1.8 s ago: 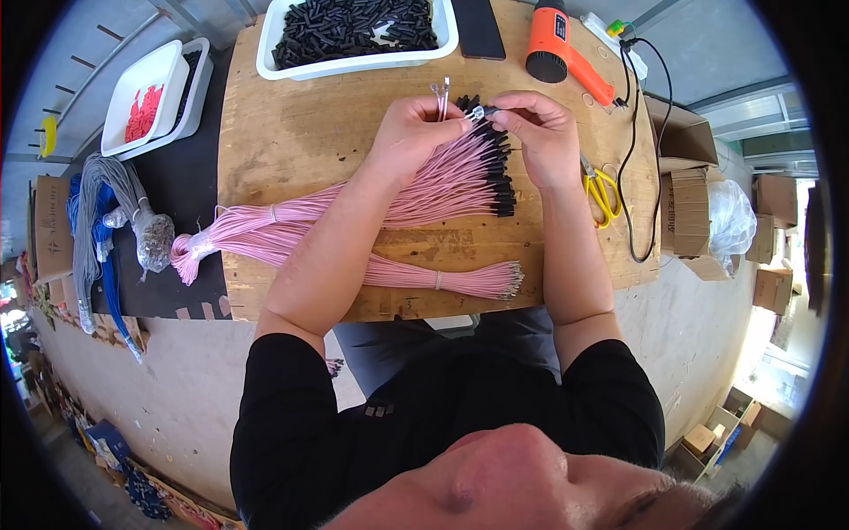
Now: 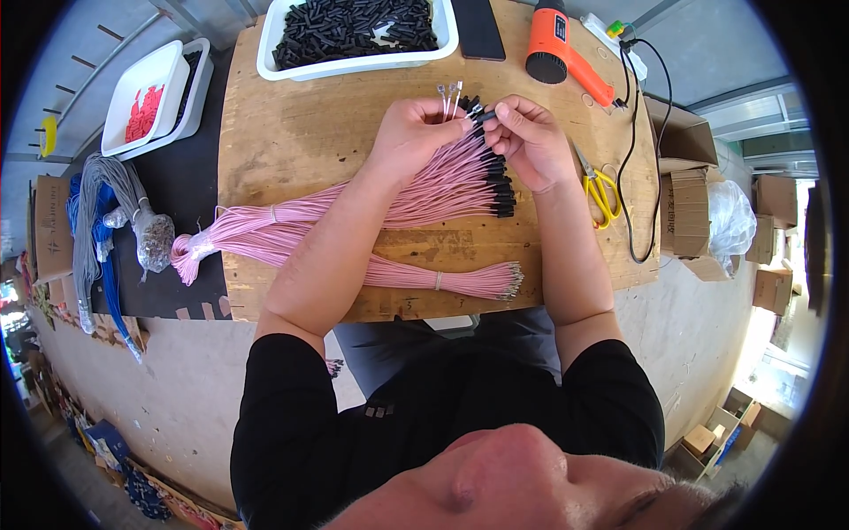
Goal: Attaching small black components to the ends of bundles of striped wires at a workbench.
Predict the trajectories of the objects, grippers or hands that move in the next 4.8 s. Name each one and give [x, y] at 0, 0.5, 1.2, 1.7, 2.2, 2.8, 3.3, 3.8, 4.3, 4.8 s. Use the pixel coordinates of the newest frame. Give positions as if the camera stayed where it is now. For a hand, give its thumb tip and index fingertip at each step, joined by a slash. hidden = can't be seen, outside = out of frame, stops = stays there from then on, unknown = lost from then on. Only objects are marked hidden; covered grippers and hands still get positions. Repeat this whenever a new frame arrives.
handful of small black sleeves: hidden hidden hidden hidden hidden hidden hidden outside outside [483, 0]
left hand: [465, 127]/[466, 122] [464, 127]/[466, 122] [460, 115]/[462, 111] [464, 115]/[465, 111] [465, 115]/[465, 111] [458, 102]/[460, 106] stops
right hand: [504, 105]/[496, 112] [505, 106]/[491, 111] [568, 81]/[587, 50] [569, 83]/[576, 64] [567, 86]/[575, 66] [378, 27]/[361, 11] [364, 22]/[357, 12] outside outside outside

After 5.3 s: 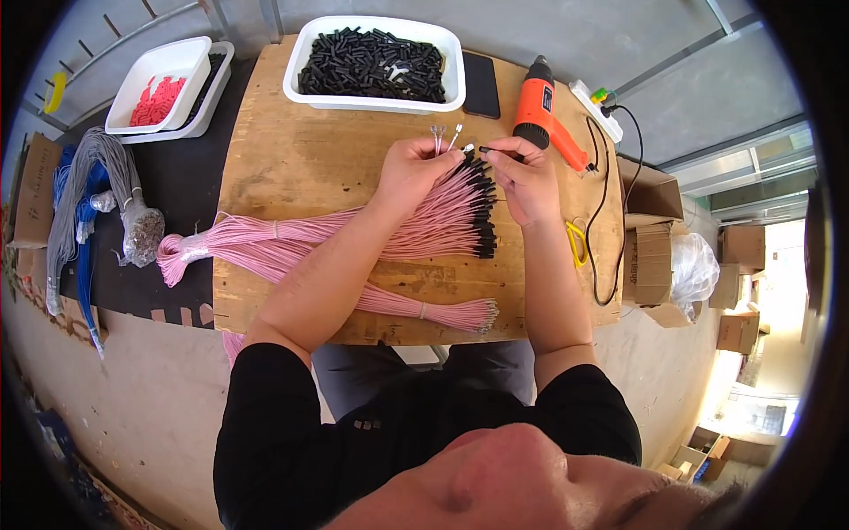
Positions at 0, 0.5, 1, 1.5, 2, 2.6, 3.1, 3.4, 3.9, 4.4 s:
handful of small black sleeves: [501, 156] [501, 160] [501, 164] [503, 170] [498, 176] [499, 178] [507, 164] [510, 166] [516, 174] [512, 174]
left hand: [458, 154]/[461, 156] [460, 165]/[461, 164] [459, 170]/[458, 168] [457, 168]/[457, 166] [458, 170]/[458, 168] [459, 168]/[458, 166] [467, 174]/[468, 168] [464, 169]/[467, 166] [460, 164]/[460, 164] [458, 164]/[459, 164]
right hand: [492, 155]/[489, 143] [489, 157]/[487, 145] [486, 157]/[483, 148] [504, 148]/[490, 149] [494, 155]/[482, 157] [494, 156]/[481, 158] [491, 156]/[482, 144] [493, 161]/[485, 152] [516, 151]/[505, 137] [513, 152]/[502, 142]

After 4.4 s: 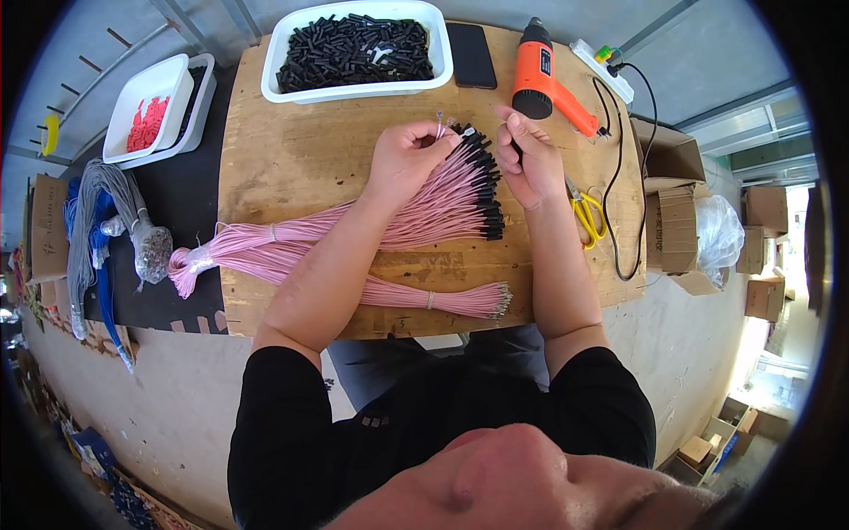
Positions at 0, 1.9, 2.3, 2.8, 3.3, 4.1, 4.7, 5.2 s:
right hand: [513, 123]/[500, 114] [500, 128]/[496, 128] [502, 127]/[490, 133] [506, 126]/[497, 126] [516, 124]/[511, 115] [486, 140]/[484, 128] stops

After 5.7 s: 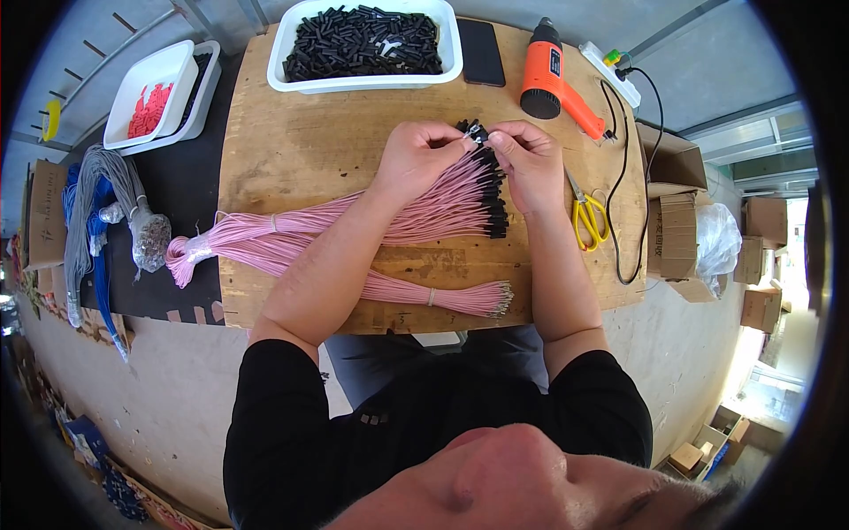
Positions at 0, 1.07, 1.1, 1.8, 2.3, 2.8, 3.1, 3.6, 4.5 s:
handful of small black sleeves: [511, 140] [505, 154] [505, 154] [508, 155] [532, 125] [504, 137] [501, 137] [509, 139] [509, 138]
left hand: [468, 145]/[468, 145] [463, 146]/[465, 143] [463, 146]/[465, 143] [462, 144]/[465, 140] [446, 121]/[450, 110] [455, 128]/[463, 126] [461, 141]/[465, 143] [464, 147]/[466, 149] [459, 144]/[463, 140]
right hand: [493, 135]/[490, 129] [506, 127]/[493, 132] [505, 128]/[493, 132] [505, 131]/[492, 131] [527, 125]/[524, 113] [505, 130]/[496, 123] [498, 137]/[493, 125] [497, 137]/[493, 123] [519, 123]/[504, 124]

